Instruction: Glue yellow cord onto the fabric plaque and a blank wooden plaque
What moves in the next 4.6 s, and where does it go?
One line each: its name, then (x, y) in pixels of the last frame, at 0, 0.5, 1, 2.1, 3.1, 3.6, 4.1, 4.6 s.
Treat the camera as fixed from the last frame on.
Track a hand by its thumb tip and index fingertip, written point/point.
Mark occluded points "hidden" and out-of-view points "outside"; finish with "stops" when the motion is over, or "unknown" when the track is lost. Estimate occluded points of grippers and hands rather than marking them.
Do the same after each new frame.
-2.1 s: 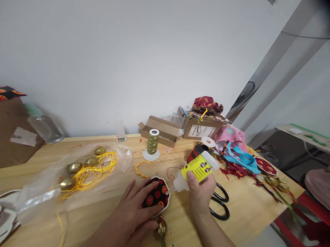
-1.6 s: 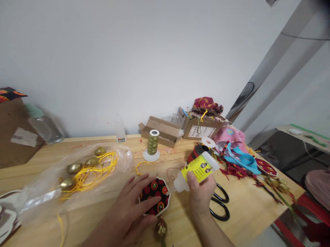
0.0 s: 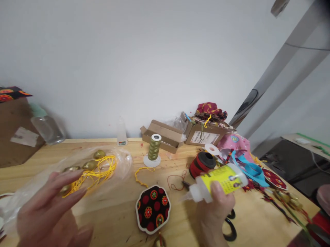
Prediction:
glue bottle with yellow label: (218, 183) (230, 180) (230, 177) (222, 177) (223, 177) (201, 176) (194, 169) (187, 162)
right hand: (214, 176)/(215, 177) (236, 175)/(229, 171) (238, 172)/(226, 169) (227, 174)/(218, 169) (226, 173)/(219, 168) (199, 173)/(197, 173) unknown

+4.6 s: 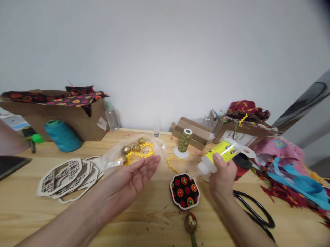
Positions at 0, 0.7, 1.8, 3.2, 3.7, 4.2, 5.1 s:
glue bottle with yellow label: (218, 156) (203, 165) (195, 165) (195, 166) (197, 166) (196, 165) (195, 163)
left hand: (142, 162)/(148, 154) (167, 166)/(166, 171) (181, 206)/(177, 182) (181, 209)/(177, 182) (180, 209)/(176, 180) (180, 208)/(177, 182) (181, 211)/(177, 179)
right hand: (214, 154)/(213, 155) (189, 166)/(196, 162) (181, 166)/(190, 173) (181, 167)/(190, 174) (182, 167)/(190, 174) (182, 167)/(189, 172) (184, 163)/(191, 169)

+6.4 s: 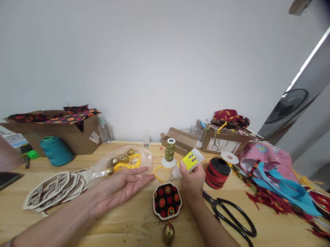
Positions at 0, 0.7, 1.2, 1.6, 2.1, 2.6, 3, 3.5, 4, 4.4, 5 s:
glue bottle with yellow label: (188, 163) (190, 162) (193, 162) (196, 161) (195, 160) stops
left hand: (141, 180)/(147, 167) (158, 170)/(156, 160) (166, 188)/(174, 175) (152, 176)/(155, 164) (150, 216)/(161, 194) (146, 214)/(158, 190) (151, 213)/(162, 189) (156, 214)/(167, 188) (156, 214)/(165, 187) (152, 217)/(164, 189) (152, 218)/(163, 190)
right hand: (180, 161)/(185, 161) (182, 159)/(187, 161) (185, 158)/(189, 160) (190, 156)/(194, 159) (189, 156)/(192, 159) (186, 156)/(189, 160) stops

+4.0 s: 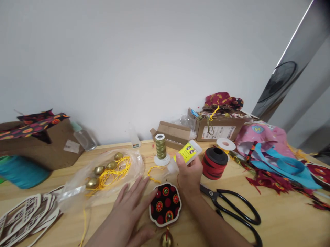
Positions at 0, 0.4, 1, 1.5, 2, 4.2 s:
left hand: (151, 223)/(158, 191) (147, 226)/(157, 193) (147, 228)/(156, 194) (124, 205)/(121, 216) (122, 193)/(120, 203) unknown

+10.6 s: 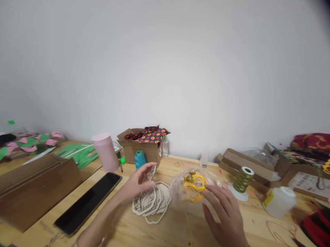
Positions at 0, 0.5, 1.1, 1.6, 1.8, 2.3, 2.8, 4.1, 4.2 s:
stack of wooden lattice cutouts: (147, 200) (145, 196) (143, 195) (147, 201) (145, 201) (146, 199) (149, 201) (131, 189) (132, 188)
thin wooden outline frame: hidden hidden hidden hidden hidden hidden hidden (178, 211) (190, 231)
left hand: (151, 180)/(157, 166) (147, 207)/(150, 181) (146, 203)/(148, 181) (149, 213)/(152, 185) (148, 215)/(152, 185) (147, 209)/(150, 181) (148, 211)/(154, 184) (129, 181)/(139, 172) (129, 182)/(138, 172)
right hand: (208, 202)/(202, 193) (205, 202)/(199, 192) (160, 208)/(160, 208) (157, 203)/(158, 201) (156, 205)/(156, 205) (164, 202)/(158, 194) (157, 213)/(160, 207) (177, 230)/(179, 235) outside

